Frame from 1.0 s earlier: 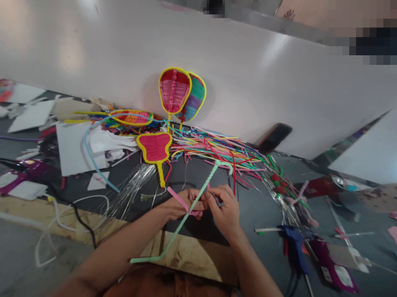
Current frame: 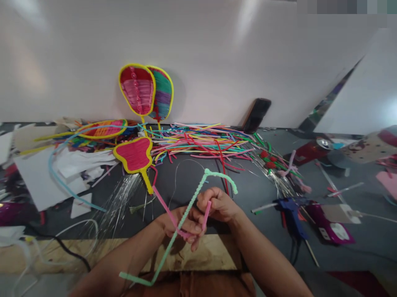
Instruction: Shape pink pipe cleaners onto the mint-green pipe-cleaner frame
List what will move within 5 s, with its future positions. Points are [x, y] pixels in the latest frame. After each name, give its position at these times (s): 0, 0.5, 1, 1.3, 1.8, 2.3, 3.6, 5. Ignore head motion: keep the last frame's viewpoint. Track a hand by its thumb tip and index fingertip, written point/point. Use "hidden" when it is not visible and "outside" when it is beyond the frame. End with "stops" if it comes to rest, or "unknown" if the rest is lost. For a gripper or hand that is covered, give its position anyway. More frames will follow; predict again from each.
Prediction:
mint-green pipe-cleaner frame with pink crosspiece: [178, 230] [178, 230] [172, 214] [168, 205] [173, 207] [169, 211] [166, 213] [168, 215]
left hand: [200, 231]/[201, 234] [202, 230]/[202, 233] [192, 202]/[192, 205] [186, 188]/[186, 192] [192, 190]/[193, 192] [189, 193]/[190, 195] [189, 198]/[191, 203] [191, 200]/[192, 207]
right hand: [212, 203]/[205, 205] [199, 197]/[202, 202] [199, 187]/[203, 191] [203, 186]/[205, 191] [206, 194]/[206, 200] [207, 200]/[206, 206] [200, 190]/[198, 182] [193, 193]/[192, 192]

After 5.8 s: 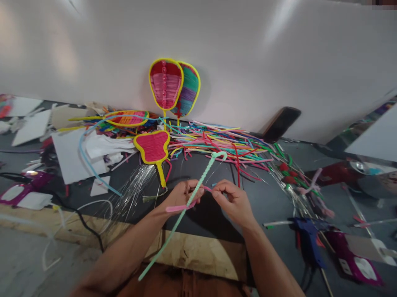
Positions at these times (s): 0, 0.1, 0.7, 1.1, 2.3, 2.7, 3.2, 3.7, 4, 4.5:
mint-green pipe-cleaner frame with pink crosspiece: [186, 207] [188, 208] [181, 207] [185, 215] [184, 216] [179, 210] [178, 205] [183, 213] [178, 205] [177, 213]
left hand: [207, 189]/[205, 195] [207, 190]/[206, 195] [205, 193]/[208, 193] [212, 200]/[207, 204] [215, 218]/[211, 227] [209, 202]/[206, 210] [206, 189]/[202, 194] [213, 203]/[205, 207] [208, 194]/[204, 200] [202, 209]/[208, 208]
right hand: [214, 191]/[213, 196] [213, 192]/[213, 197] [217, 192]/[213, 194] [213, 192]/[210, 192] [215, 200]/[212, 201] [209, 191]/[212, 195] [214, 192]/[213, 197] [213, 192]/[210, 194] [221, 184]/[218, 185] [218, 201]/[213, 200]

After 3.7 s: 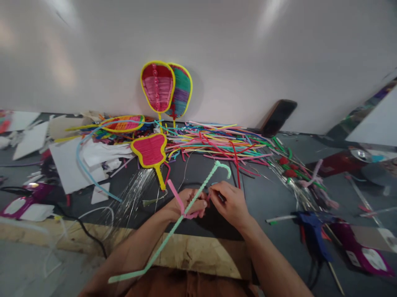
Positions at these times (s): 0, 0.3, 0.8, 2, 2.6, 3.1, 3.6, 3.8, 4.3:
mint-green pipe-cleaner frame with pink crosspiece: [183, 215] [176, 207] [176, 216] [174, 206] [183, 214] [178, 210] [170, 207] [174, 206] [173, 212]
left hand: [212, 203]/[205, 208] [206, 194]/[204, 200] [202, 210]/[209, 208] [202, 189]/[202, 194] [209, 200]/[206, 204] [206, 198]/[208, 202] [202, 200]/[199, 209] [205, 204]/[202, 215] [204, 197]/[203, 206]
right hand: [212, 192]/[209, 194] [219, 183]/[217, 184] [216, 201]/[212, 201] [208, 189]/[208, 195] [212, 187]/[212, 185] [212, 186]/[210, 189] [212, 196]/[206, 187] [213, 197]/[210, 194] [207, 189]/[207, 193]

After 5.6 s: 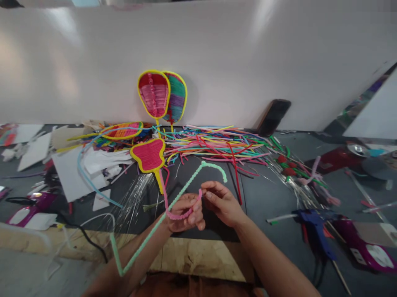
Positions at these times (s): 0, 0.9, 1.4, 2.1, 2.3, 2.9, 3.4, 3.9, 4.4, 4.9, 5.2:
mint-green pipe-cleaner frame with pink crosspiece: [167, 212] [182, 223] [170, 214] [168, 208] [169, 207] [179, 225] [171, 217] [179, 225] [170, 218] [175, 225] [182, 227]
left hand: [197, 198]/[195, 209] [203, 195]/[203, 205] [196, 189]/[196, 198] [198, 194]/[196, 204] [199, 195]/[197, 204] [207, 205]/[204, 216] [202, 197]/[200, 205] [204, 201]/[203, 210] [198, 195]/[197, 204] [202, 201]/[203, 210] [204, 200]/[204, 211]
right hand: [207, 194]/[203, 187] [204, 193]/[203, 188] [206, 187]/[204, 185] [210, 193]/[204, 192] [210, 194]/[205, 192] [212, 196]/[209, 196] [209, 195]/[203, 190] [210, 194]/[202, 190] [211, 192]/[207, 187] [203, 199]/[202, 194] [203, 195]/[205, 193]

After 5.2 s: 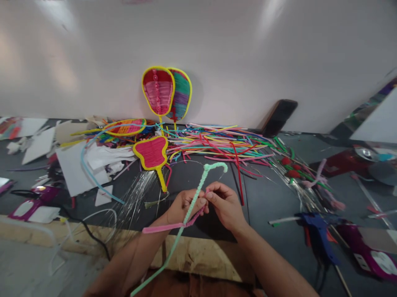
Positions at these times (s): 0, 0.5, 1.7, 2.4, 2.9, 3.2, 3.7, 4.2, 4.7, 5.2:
mint-green pipe-cleaner frame with pink crosspiece: [184, 225] [189, 225] [173, 215] [177, 218] [203, 195] [202, 192] [202, 192] [201, 193] [199, 192] [195, 191]
left hand: [207, 199]/[206, 210] [207, 197]/[206, 207] [202, 199]/[202, 209] [206, 198]/[206, 205] [198, 190]/[206, 187] [205, 191]/[203, 188] [206, 189]/[203, 187] [207, 191]/[203, 186] [198, 183]/[194, 176] [204, 189]/[193, 176]
right hand: [206, 194]/[208, 192] [207, 191]/[208, 194] [208, 198]/[206, 196] [212, 197]/[207, 193] [228, 176]/[227, 176] [225, 177]/[218, 173] [219, 179]/[216, 176] [224, 175]/[218, 172] [218, 180]/[214, 178] [210, 187]/[210, 184]

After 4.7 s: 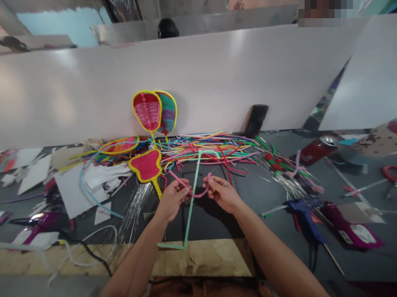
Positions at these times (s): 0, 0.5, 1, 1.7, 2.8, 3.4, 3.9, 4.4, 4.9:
mint-green pipe-cleaner frame with pink crosspiece: [193, 196] [190, 195] [189, 196] [188, 197] [193, 207] [194, 205] [197, 193] [190, 188] [199, 195]
left hand: [191, 187]/[188, 182] [197, 191]/[186, 181] [197, 194]/[188, 182] [197, 192]/[188, 184] [181, 205]/[180, 192] [161, 209]/[163, 201] [196, 195]/[195, 192] [190, 188]/[189, 188] [196, 199]/[199, 197]
right hand: [208, 181]/[205, 181] [202, 189]/[203, 187] [200, 192]/[201, 190] [203, 186]/[203, 187] [202, 191]/[201, 187] [203, 189]/[202, 185] [210, 181]/[209, 175] [208, 182]/[206, 178] [199, 197]/[193, 196]

